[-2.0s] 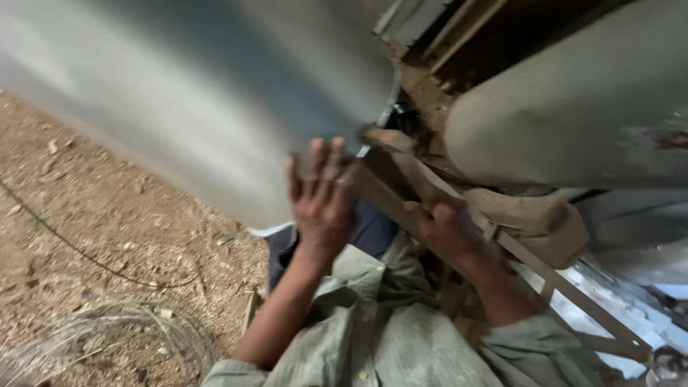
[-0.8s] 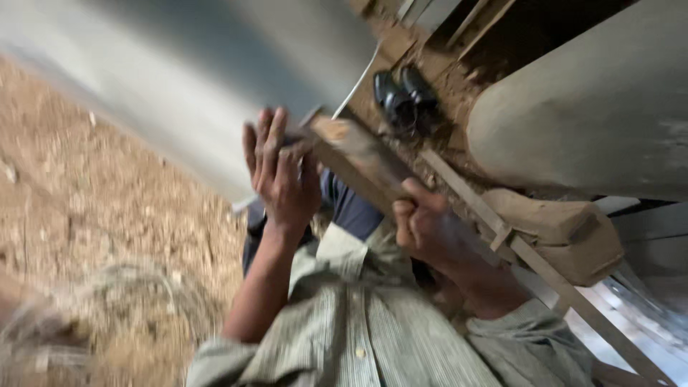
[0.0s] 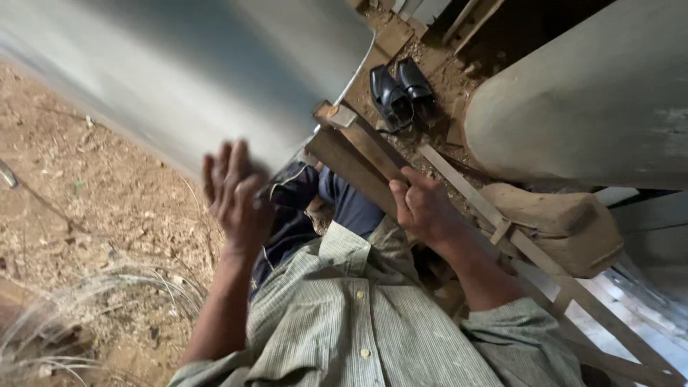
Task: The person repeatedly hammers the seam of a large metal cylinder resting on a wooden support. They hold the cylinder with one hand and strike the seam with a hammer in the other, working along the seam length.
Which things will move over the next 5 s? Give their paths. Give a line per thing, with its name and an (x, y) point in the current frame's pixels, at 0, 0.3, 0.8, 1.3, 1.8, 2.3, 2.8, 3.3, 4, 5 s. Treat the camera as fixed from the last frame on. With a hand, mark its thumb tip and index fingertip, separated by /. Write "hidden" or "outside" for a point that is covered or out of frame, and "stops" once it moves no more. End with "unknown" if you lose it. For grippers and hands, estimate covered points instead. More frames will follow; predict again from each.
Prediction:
wooden-handled hammer: (365, 142) (378, 148) (372, 123) (355, 134) (359, 134) (355, 122) (390, 122) (367, 123) (347, 120) (398, 152)
large shiny sheet-metal cylinder: (204, 67) (209, 68) (191, 12) (165, 32) (166, 36) (174, 45) (174, 49) (168, 25) (177, 35) (189, 54)
long thin wire strand: (75, 226) (87, 230) (106, 142) (38, 182) (45, 216) (36, 230) (18, 220) (0, 208) (4, 202) (48, 196)
left hand: (263, 168)/(261, 174) (256, 170)/(262, 187) (269, 87)/(277, 90) (242, 121)/(248, 112) (224, 141)/(234, 156) (216, 145)/(226, 163) (215, 147)/(226, 153) (228, 137)/(232, 150) (233, 127)/(243, 142) (249, 122)/(256, 118)
right hand: (392, 186)/(399, 190) (406, 194)/(410, 193) (379, 193)/(386, 193) (384, 192)/(384, 196) (394, 179)/(396, 180) (386, 162)/(394, 169) (393, 162)/(395, 161) (380, 169)/(392, 176) (382, 170)/(388, 167) (389, 181)/(385, 173)

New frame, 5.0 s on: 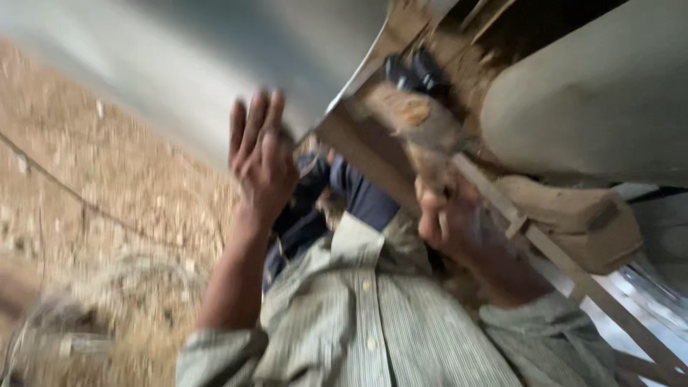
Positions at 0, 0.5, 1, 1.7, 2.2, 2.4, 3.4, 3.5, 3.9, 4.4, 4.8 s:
wooden-handled hammer: (425, 151) (397, 142) (370, 138) (410, 149) (379, 140) (412, 166) (430, 159) (369, 135) (376, 132) (375, 132) (414, 155)
large shiny sheet-metal cylinder: (215, 59) (223, 60) (214, 54) (219, 71) (210, 47) (224, 76) (223, 77) (217, 61) (207, 49) (215, 56) (224, 87)
long thin wire strand: (91, 206) (122, 207) (117, 183) (131, 159) (139, 171) (153, 187) (139, 207) (120, 204) (123, 192) (125, 187) (155, 184)
left hand: (276, 124)/(282, 120) (295, 125)/(298, 125) (296, 128)/(301, 129) (313, 148)/(310, 139) (307, 143)/(302, 113) (292, 147)/(297, 133) (274, 171)/(280, 172) (264, 166)/(276, 164) (263, 167)/(270, 155) (274, 169)/(281, 162) (288, 165)/(291, 155)
right hand: (415, 180)/(411, 171) (417, 175)/(427, 183) (403, 185)/(409, 185) (403, 194)/(390, 202) (399, 201)/(395, 191) (401, 201)/(400, 193) (419, 174)/(417, 171) (408, 176)/(413, 179) (408, 178)/(409, 174) (400, 176)/(405, 179) (405, 190)/(401, 187)

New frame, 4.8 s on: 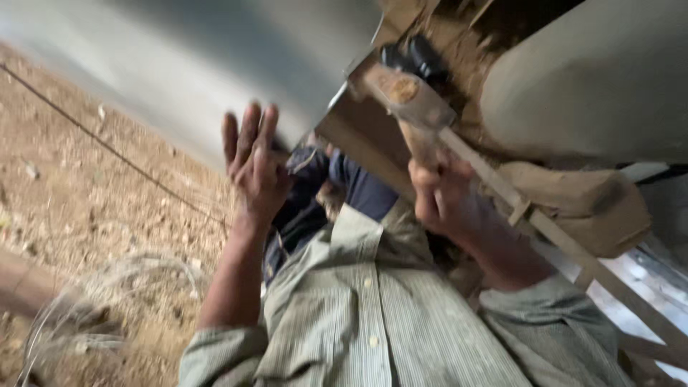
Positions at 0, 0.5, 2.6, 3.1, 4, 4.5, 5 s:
wooden-handled hammer: (417, 129) (387, 124) (404, 105) (403, 121) (400, 138) (375, 129) (426, 151)
large shiny sheet-metal cylinder: (210, 59) (199, 41) (167, 1) (167, 1) (198, 41) (168, 22) (176, 29)
long thin wire strand: (113, 153) (75, 122) (5, 95) (5, 95) (38, 133) (165, 37) (113, 74)
left hand: (278, 140)/(280, 129) (280, 132)/(285, 114) (419, 327)/(436, 325) (427, 342)/(447, 336) (279, 144)/(291, 134) (245, 121)/(247, 95) (237, 131)/(248, 146)
right hand: (408, 168)/(404, 165) (409, 156)/(418, 158) (395, 151)/(425, 154) (398, 164)/(423, 167) (401, 188)/(405, 201) (373, 177)/(375, 193) (393, 185)/(386, 183)

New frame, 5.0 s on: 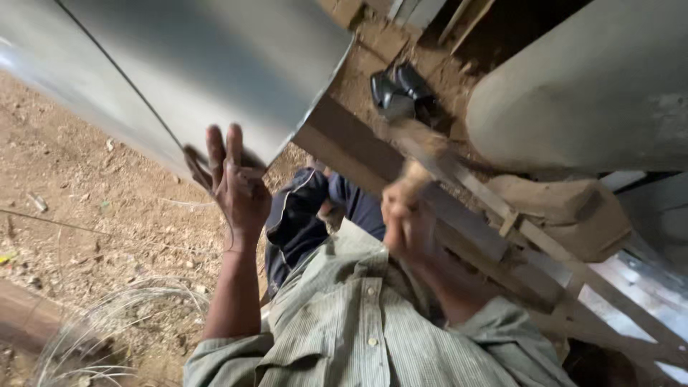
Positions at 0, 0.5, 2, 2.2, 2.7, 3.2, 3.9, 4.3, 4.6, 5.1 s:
wooden-handled hammer: (415, 167) (405, 151) (354, 123) (378, 112) (377, 125) (360, 120) (351, 125) (368, 104) (377, 110) (357, 118)
large shiny sheet-metal cylinder: (188, 67) (185, 56) (189, 58) (191, 73) (190, 67) (185, 54) (195, 73) (181, 50) (186, 58) (181, 52)
long thin wire strand: (151, 110) (117, 127) (85, 187) (86, 189) (88, 174) (91, 159) (140, 142) (120, 146) (123, 150) (138, 118)
left hand: (247, 154)/(257, 167) (238, 161)/(244, 166) (226, 169)/(234, 186) (228, 167)/(233, 173) (239, 168)/(241, 167) (236, 166)/(240, 158) (249, 157)/(258, 169) (248, 161)/(251, 155) (246, 164)/(245, 137) (253, 148)/(263, 144)
right hand: (388, 197)/(382, 196) (393, 182)/(397, 193) (385, 159)/(391, 171) (386, 155)/(387, 166) (385, 168)/(389, 171) (389, 160)/(389, 161) (384, 166)/(390, 169) (393, 143)/(398, 147) (390, 145)/(393, 154) (387, 157)/(389, 161)

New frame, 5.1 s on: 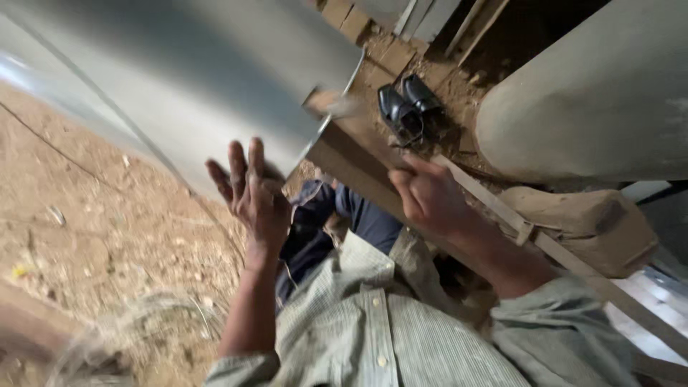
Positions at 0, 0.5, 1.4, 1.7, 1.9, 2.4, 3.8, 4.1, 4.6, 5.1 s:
wooden-handled hammer: (365, 134) (349, 148) (381, 181) (384, 177) (365, 158) (370, 162) (367, 144) (377, 136) (367, 147) (366, 150)
large shiny sheet-metal cylinder: (193, 75) (196, 82) (213, 83) (195, 80) (197, 74) (209, 84) (213, 73) (209, 75) (214, 86) (220, 106)
long thin wire strand: (145, 140) (158, 137) (129, 176) (150, 284) (97, 273) (197, 118) (126, 193) (141, 159) (151, 163) (171, 160)
left hand: (261, 167)/(271, 163) (268, 163)/(277, 160) (287, 180)/(303, 171) (280, 148)/(314, 134) (282, 160)/(312, 145) (281, 176)/(305, 166) (273, 188)/(293, 181) (271, 190)/(293, 181) (276, 191)/(299, 177) (278, 179)/(303, 169)
right hand: (397, 173)/(400, 177) (384, 189)/(393, 189) (393, 223)/(392, 240) (381, 210)/(383, 205) (387, 213)/(387, 218) (393, 211)/(395, 221) (398, 183)/(405, 188) (408, 180)/(409, 181) (403, 186)/(408, 189) (399, 191)/(410, 196)

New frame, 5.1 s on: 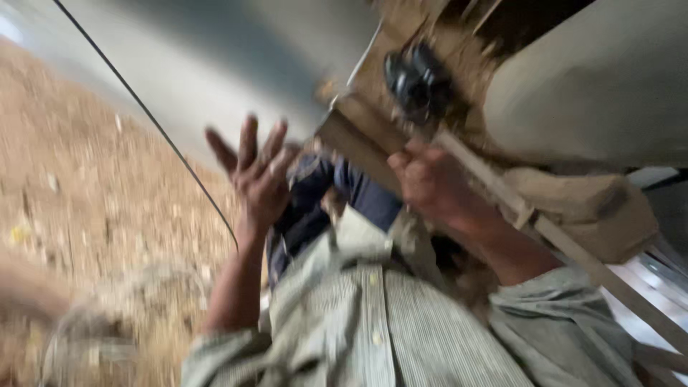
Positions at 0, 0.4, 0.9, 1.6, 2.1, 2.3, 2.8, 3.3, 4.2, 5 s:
wooden-handled hammer: (368, 120) (374, 119) (374, 116) (418, 151) (384, 138) (371, 135) (375, 133) (380, 112) stops
large shiny sheet-metal cylinder: (210, 65) (198, 38) (204, 46) (221, 72) (211, 53) (219, 57) (221, 74) (211, 55) (211, 55) (207, 64)
long thin wire strand: (156, 124) (146, 109) (159, 105) (191, 124) (196, 100) (199, 102) (212, 109) (103, 170) (239, 178) (271, 173)
left hand: (273, 148)/(300, 138) (280, 146)/(303, 136) (283, 141)/(306, 133) (291, 139)/(316, 127) (301, 137)/(321, 125) (305, 141)/(320, 129) (306, 139)/(325, 124) (189, 178)/(176, 166) (230, 164)/(214, 149) (284, 181)/(259, 167)
right hand: (401, 165)/(412, 171) (411, 165)/(415, 166) (410, 166)/(415, 166) (412, 172)/(409, 166) (412, 175)/(422, 181) (406, 180)/(414, 179) (409, 173)/(417, 156) (400, 147)/(409, 153) (397, 142)/(407, 145) (401, 150)/(410, 158)

